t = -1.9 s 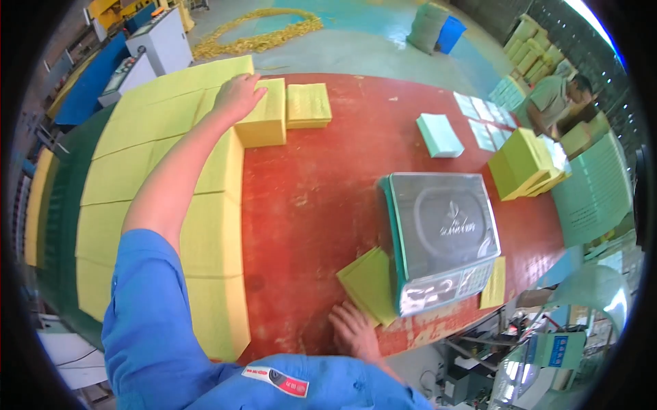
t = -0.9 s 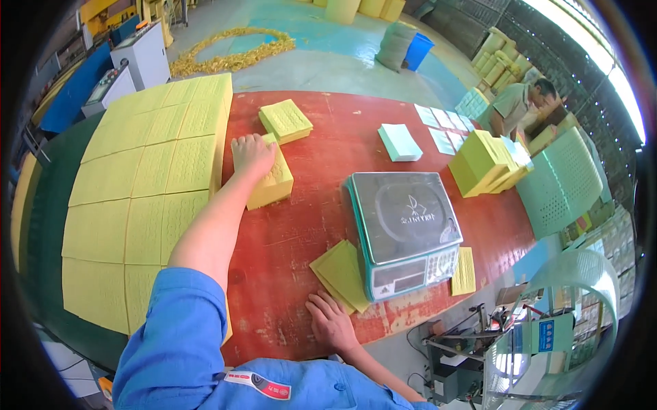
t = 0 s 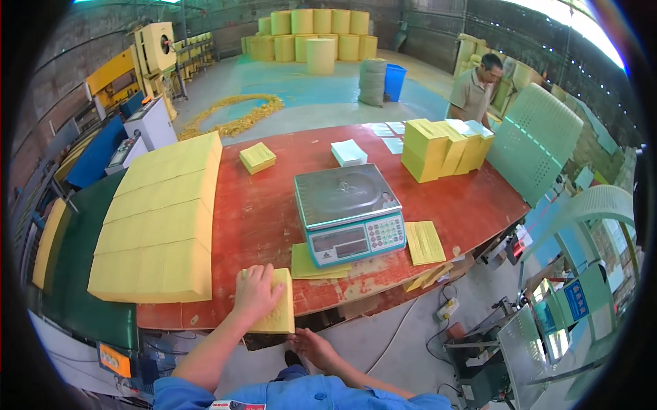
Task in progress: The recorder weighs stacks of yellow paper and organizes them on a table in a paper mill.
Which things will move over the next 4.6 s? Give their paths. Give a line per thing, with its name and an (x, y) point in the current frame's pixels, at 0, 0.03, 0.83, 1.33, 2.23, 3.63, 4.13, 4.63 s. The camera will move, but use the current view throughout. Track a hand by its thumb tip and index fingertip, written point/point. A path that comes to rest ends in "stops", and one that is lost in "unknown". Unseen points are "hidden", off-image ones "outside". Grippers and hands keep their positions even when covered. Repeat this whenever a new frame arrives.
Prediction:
yellow paper stack: (272, 303) (272, 306) (249, 306) (314, 210) (345, 179) (350, 188) stops
yellow paper stack: (185, 275) (185, 275) (185, 275) (185, 275) (185, 275) (227, 309) (222, 323) (238, 299)
left hand: (281, 287)/(268, 267) (282, 289)/(270, 269) (221, 294)/(222, 292) (306, 225)/(305, 213) (316, 258)/(335, 255) (206, 342)/(197, 334) (197, 338)/(211, 327) (218, 309)/(225, 295)
right hand: (306, 328)/(292, 331) (305, 327)/(290, 329) (280, 316)/(266, 315) (337, 250)/(346, 209) (358, 198)/(354, 174) (248, 303)/(251, 293) (247, 338)/(250, 316) (308, 288)/(303, 281)

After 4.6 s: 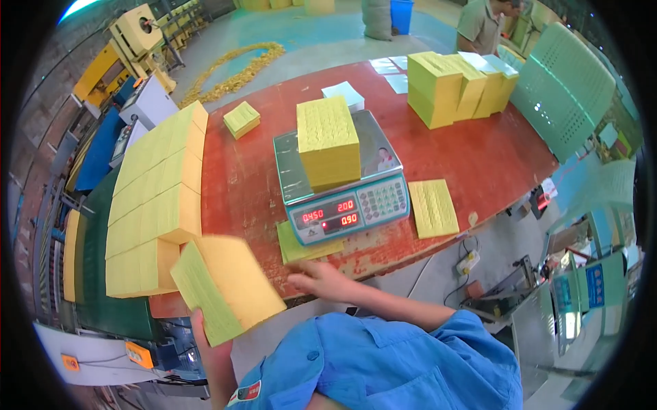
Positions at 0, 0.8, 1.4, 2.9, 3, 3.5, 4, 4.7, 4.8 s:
yellow paper stack: (328, 142) (328, 142) (328, 142) (328, 142) (328, 142) (328, 142) (328, 142) (356, 161) (372, 155)
yellow paper stack: (226, 287) (311, 101) (321, 104) (317, 107) (317, 107) (317, 107) (313, 99) (342, 109) (359, 104)
left hand: (199, 308)/(208, 290) (288, 80)/(295, 93) (285, 87)/(300, 102) (228, 281)/(216, 270) (228, 281)/(216, 270) (228, 282)/(216, 272) (223, 191)/(222, 180) (317, 90)/(328, 108) (332, 86)/(341, 104)
right hand: (287, 277)/(287, 264) (347, 96)/(340, 106) (353, 105)/(347, 111) unknown

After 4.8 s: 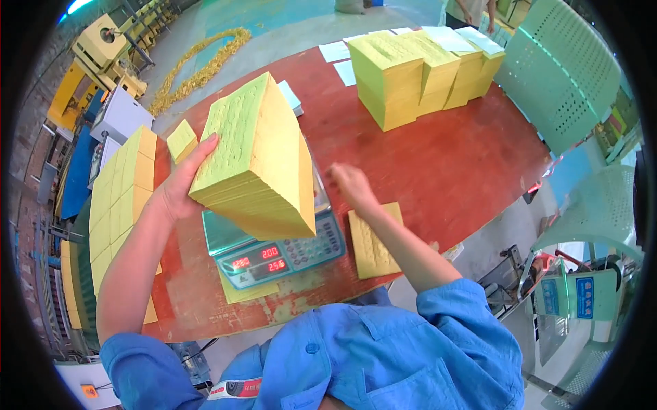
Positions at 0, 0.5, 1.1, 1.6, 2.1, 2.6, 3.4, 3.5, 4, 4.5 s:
yellow paper stack: (283, 203) (349, 146) (353, 128) (358, 124) (347, 122) stops
yellow paper stack: (249, 149) (324, 96) (340, 80) (347, 79) stops
yellow paper stack: (136, 253) (136, 253) (136, 253) (136, 253) (139, 256) (159, 269) (187, 323) (185, 284) (229, 183) (222, 211)
left hand: (215, 132)/(242, 140) (308, 90)/(316, 104) (331, 79)/(327, 95) (337, 93)/(311, 88) (140, 242)/(121, 239) (173, 272)/(153, 249) (175, 332)/(180, 311) (172, 296)/(183, 271) (219, 208)/(240, 181) (140, 211)/(126, 210)
right hand: (328, 163)/(323, 166) (368, 126)/(356, 127) (391, 157)/(389, 145) (400, 162)/(394, 156) (261, 291)/(251, 293) (239, 337)/(236, 338) (228, 348)/(201, 318) (224, 320)/(197, 287) (251, 192)/(231, 155) (213, 254)/(184, 220)

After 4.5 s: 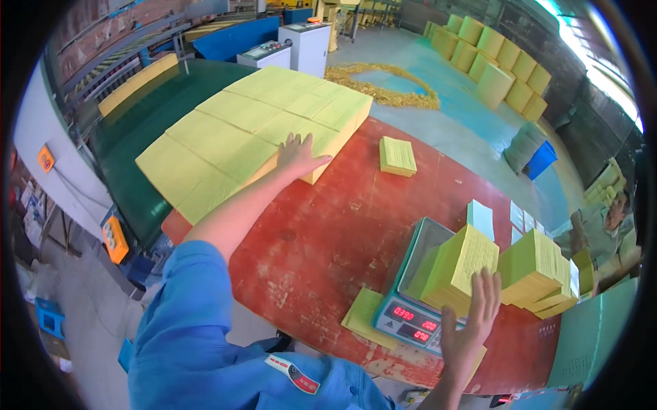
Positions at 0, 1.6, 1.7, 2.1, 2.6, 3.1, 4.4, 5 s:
yellow paper stack: (310, 154) (269, 326) (271, 327) (393, 277) (495, 242) (494, 242) (502, 249) (502, 249)
left hand: (328, 161)/(308, 137) (248, 337)/(258, 321) (258, 344)/(256, 321) (345, 310)/(358, 284) (507, 226)/(486, 227) (496, 226)/(476, 224) (369, 208)/(365, 192) (259, 269)/(256, 248)
right hand: (448, 309)/(473, 277) (290, 326)/(296, 309) (295, 326)/(300, 309) (437, 305)/(415, 292) (507, 253)/(495, 252) (501, 253)/(489, 252) (514, 312)/(511, 302) (482, 366)/(492, 358)

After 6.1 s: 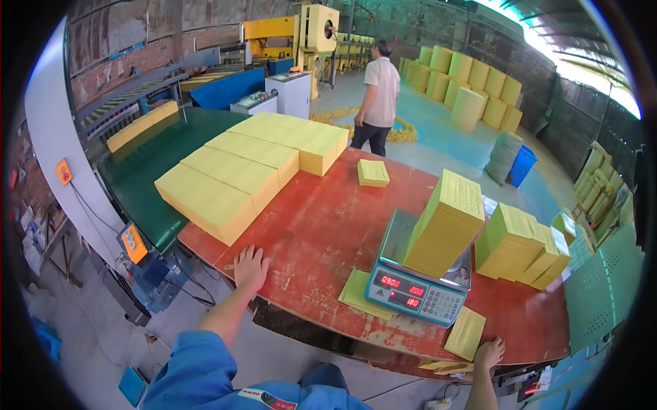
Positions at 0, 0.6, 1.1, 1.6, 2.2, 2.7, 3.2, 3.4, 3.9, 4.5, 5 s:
left hand: (266, 261)/(259, 249) (260, 260)/(254, 250) (259, 260)/(253, 250) (259, 261)/(253, 251) (260, 262)/(254, 251) (261, 262)/(254, 253) (262, 262)/(255, 253) (262, 261)/(255, 252) (261, 260)/(254, 252) (250, 257)/(245, 248) (248, 258)/(244, 248)

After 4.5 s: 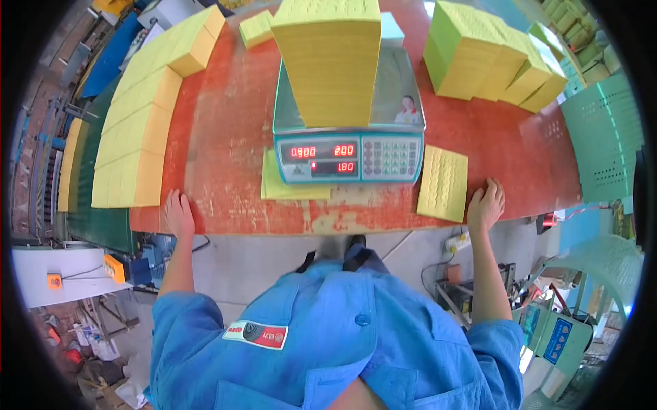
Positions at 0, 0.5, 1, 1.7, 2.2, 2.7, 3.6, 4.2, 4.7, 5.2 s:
yellow paper stack: (335, 100) (335, 100) (335, 100) (355, 91) (455, 131) (529, 174) (548, 131) (546, 107) stops
yellow paper stack: (328, 36) (328, 36) (328, 36) (347, 23) (478, 65) (551, 133) (571, 111) (563, 81) stops
left hand: (183, 198)/(177, 192) (182, 199)/(176, 192) (195, 96)/(205, 91) (307, 2)/(321, 24) (463, 28)/(462, 56) (557, 136)/(543, 142) (438, 70)/(420, 64) (435, 80)/(428, 71) (441, 76)/(430, 64) (448, 81)/(435, 65)
right hand: (481, 191)/(489, 181) (483, 193)/(491, 182) (482, 194)/(490, 184) (414, 141)/(400, 140) (468, 155)/(447, 146) (544, 188)/(530, 182) (544, 143)/(564, 150) (535, 113)/(554, 117) (536, 112)/(552, 114) (530, 116)/(542, 113)

